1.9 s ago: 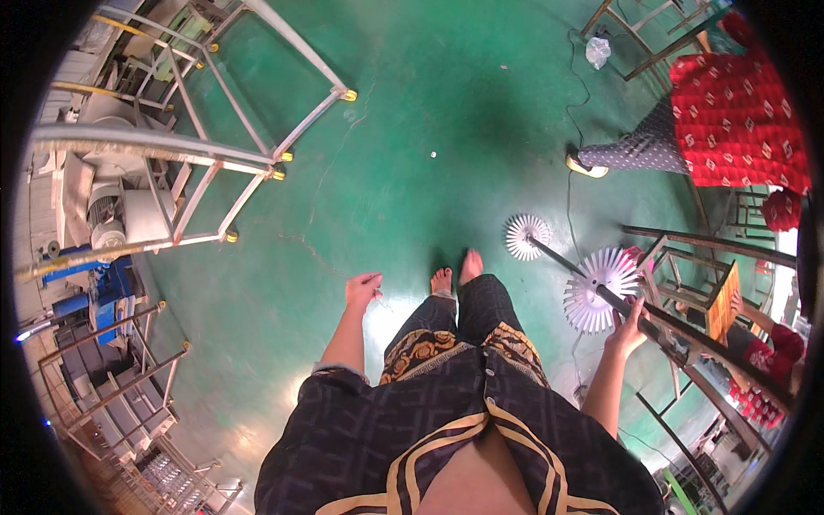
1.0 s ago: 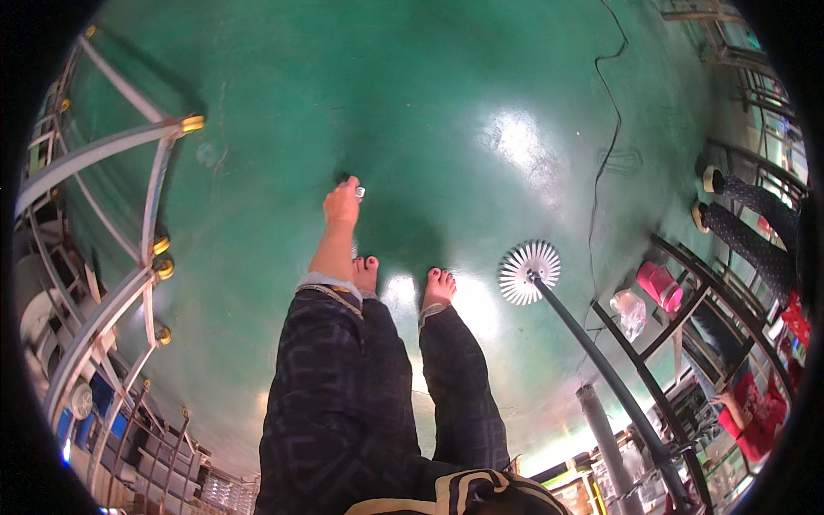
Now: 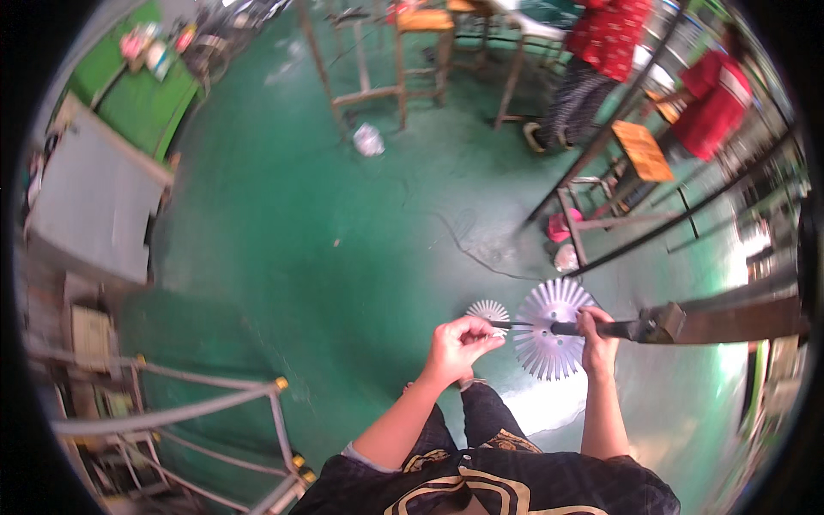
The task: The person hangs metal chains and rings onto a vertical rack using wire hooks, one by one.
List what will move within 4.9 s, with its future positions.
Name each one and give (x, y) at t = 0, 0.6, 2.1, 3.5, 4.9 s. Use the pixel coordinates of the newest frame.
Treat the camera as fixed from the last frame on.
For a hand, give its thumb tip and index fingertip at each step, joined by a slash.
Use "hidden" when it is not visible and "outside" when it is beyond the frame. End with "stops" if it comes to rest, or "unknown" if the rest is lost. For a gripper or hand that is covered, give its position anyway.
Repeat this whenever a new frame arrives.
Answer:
metal rack pole with slotted discs: (556, 330) (675, 410) (745, 293) (743, 268) (739, 270)
small shiny metal ring: (496, 333) (700, 390) hidden (749, 250) (745, 249)
left hand: (498, 342)/(491, 338) (696, 395)/(696, 388) (713, 322)/(711, 321) (749, 247)/(746, 244) (744, 245)/(741, 242)
right hand: (586, 316)/(585, 312) (694, 396)/(692, 388) (751, 285)/(750, 284) (745, 256)/(744, 255) (741, 255)/(740, 255)

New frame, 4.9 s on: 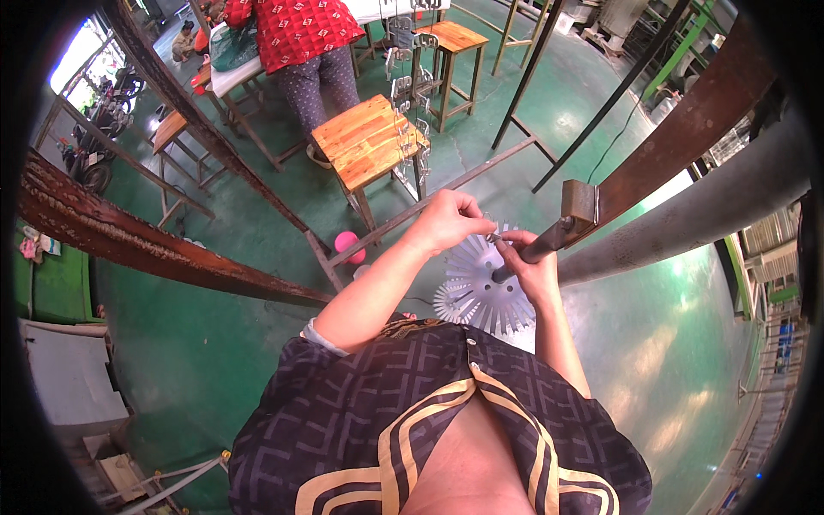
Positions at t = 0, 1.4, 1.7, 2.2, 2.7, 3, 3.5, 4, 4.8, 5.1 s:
metal rack pole with slotted discs: (498, 276) (508, 272) (504, 273) (534, 277) (549, 281) (559, 276) (577, 260) (577, 256) (565, 254) (562, 253)
thin wire hook: hidden hidden hidden (578, 221) (585, 224) (602, 216) (654, 176) (663, 171) hidden hidden
wired chain of metal rings: hidden hidden hidden hidden hidden (402, 84) (436, 219) (479, 272) (470, 270) (480, 270)
left hand: (494, 227)/(480, 226) (520, 226)/(509, 218) (529, 215)/(519, 203) unknown
right hand: (498, 245)/(501, 241) (511, 234)/(512, 232) (518, 233)/(521, 237) (562, 229)/(562, 233) (568, 234)/(569, 237) (588, 224)/(588, 228) (634, 187)/(627, 190) (642, 180)/(633, 182) (628, 178)/(619, 178) (629, 173)/(617, 173)

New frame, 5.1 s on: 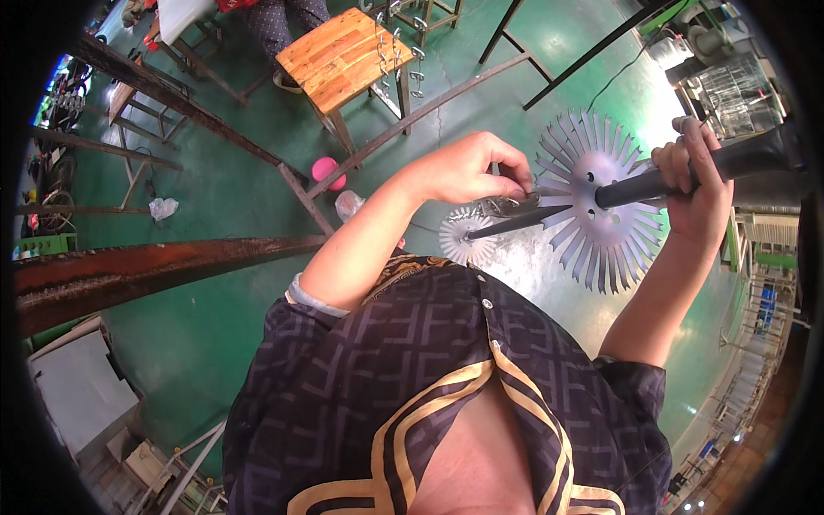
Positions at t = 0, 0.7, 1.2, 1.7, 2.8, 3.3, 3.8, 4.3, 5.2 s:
metal rack pole with slotted discs: (601, 198) (605, 197) (620, 202) (630, 208) (622, 202) (623, 202) (615, 203) (604, 202) (627, 212)
thin wire hook: hidden (703, 123) (705, 118) (705, 122) (714, 123) (723, 122) hidden hidden (721, 133)
wired chain of metal rings: (496, 209) (503, 208) (527, 213) (544, 219) (532, 212) (531, 217) (521, 227) (500, 228) (531, 227)
wired chain of metal rings: hidden hidden hidden hidden outside (452, 90) (487, 202) (488, 208) outside
left hand: (517, 197)/(525, 190) (509, 171)/(518, 157) outside unknown
right hand: (691, 123)/(672, 117) (692, 125)/(674, 123) (686, 131)/(675, 135) (687, 136)/(678, 139) (697, 131)/(680, 129) (707, 134)/(686, 128) (711, 135)/(690, 130) (711, 137)/(693, 133) (700, 148)/(686, 149)

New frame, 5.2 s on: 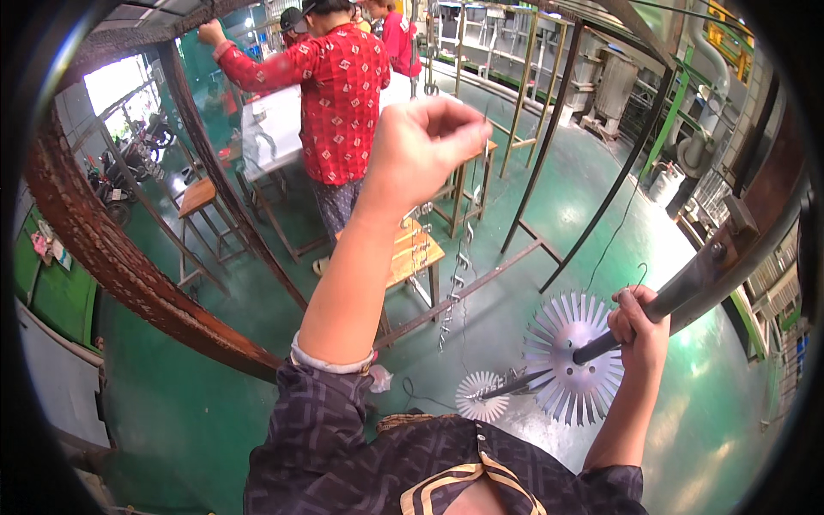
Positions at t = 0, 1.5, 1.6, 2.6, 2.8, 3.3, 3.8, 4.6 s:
wired chain of metal rings: (462, 257) (452, 149) (452, 149) hidden hidden hidden hidden hidden
wired chain of metal rings: hidden hidden hidden (426, 188) (428, 201) (439, 207) (466, 311) (486, 383)
left hand: (484, 133)/(481, 127) (455, 2)/outside (457, 4)/outside outside outside outside (475, 241)/(479, 234) (498, 367)/(505, 364)

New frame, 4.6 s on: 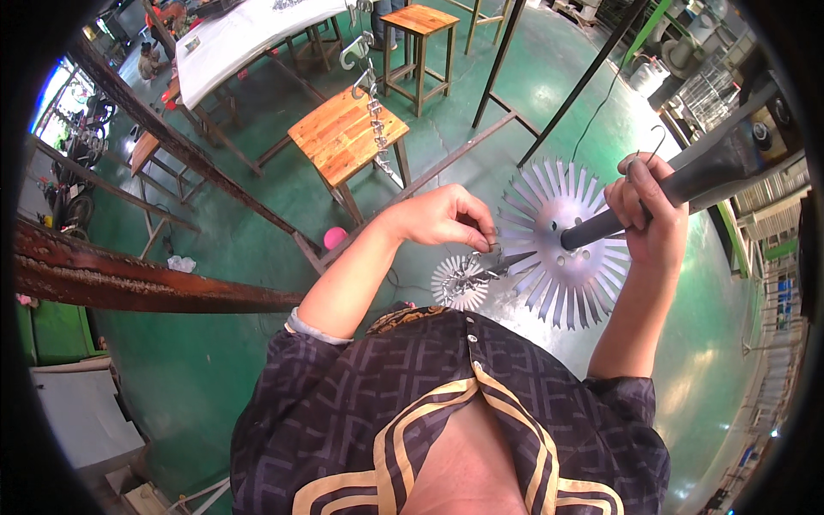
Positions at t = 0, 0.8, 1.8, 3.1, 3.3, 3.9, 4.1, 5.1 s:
wired chain of metal rings: (487, 274) (472, 264) (482, 266) (472, 264) (472, 260) (468, 255) stops
wired chain of metal rings: (469, 270) (456, 275) (468, 280) (453, 276) (454, 272) (446, 259) (441, 257) (448, 255)
left hand: (481, 250)/(488, 246) (445, 210)/(453, 199) unknown
right hand: (637, 163)/(621, 165) (635, 157)/(622, 163) (638, 166)/(628, 172) (645, 172)/(638, 176) stops

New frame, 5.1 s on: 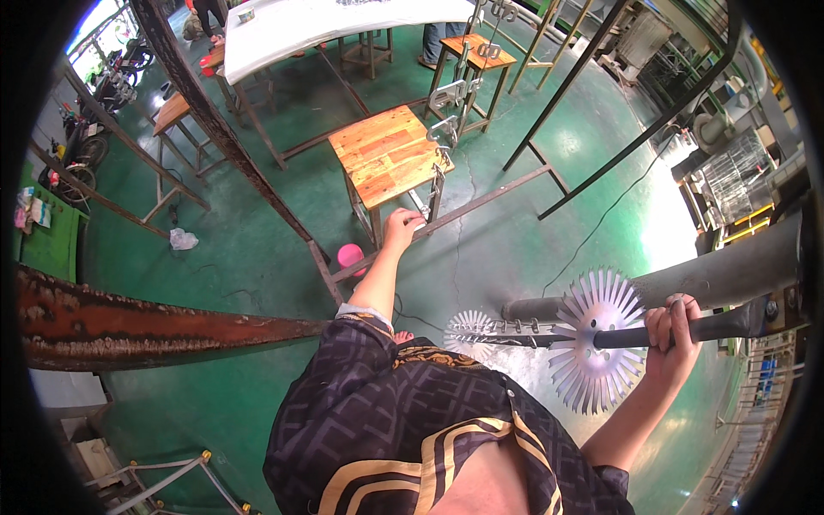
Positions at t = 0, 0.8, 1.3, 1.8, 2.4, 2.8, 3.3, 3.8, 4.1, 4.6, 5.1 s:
metal rack pole with slotted discs: (600, 340) (599, 340) (596, 341) (598, 344) (609, 349) stops
wired chain of metal rings: (515, 333) (518, 333) (513, 334) (528, 343) (540, 345) (541, 342) (538, 343) (535, 348) (534, 351) (548, 360) (535, 363)
wired chain of metal rings: (493, 331) (496, 340) (492, 339) (504, 351) (523, 357) (521, 355) (520, 354) (517, 359) (514, 362) (545, 374) (525, 379)
left hand: (422, 221)/(419, 216) (417, 231)/(415, 227) (414, 232)/(413, 229) (504, 90)/(503, 85) unknown
right hand: (679, 301)/(673, 303) (676, 299)/(668, 300) (667, 301)/(660, 301) (655, 296)/(648, 298) (663, 303)/(656, 303) (660, 298)/(654, 300) (657, 297)/(650, 299) unknown

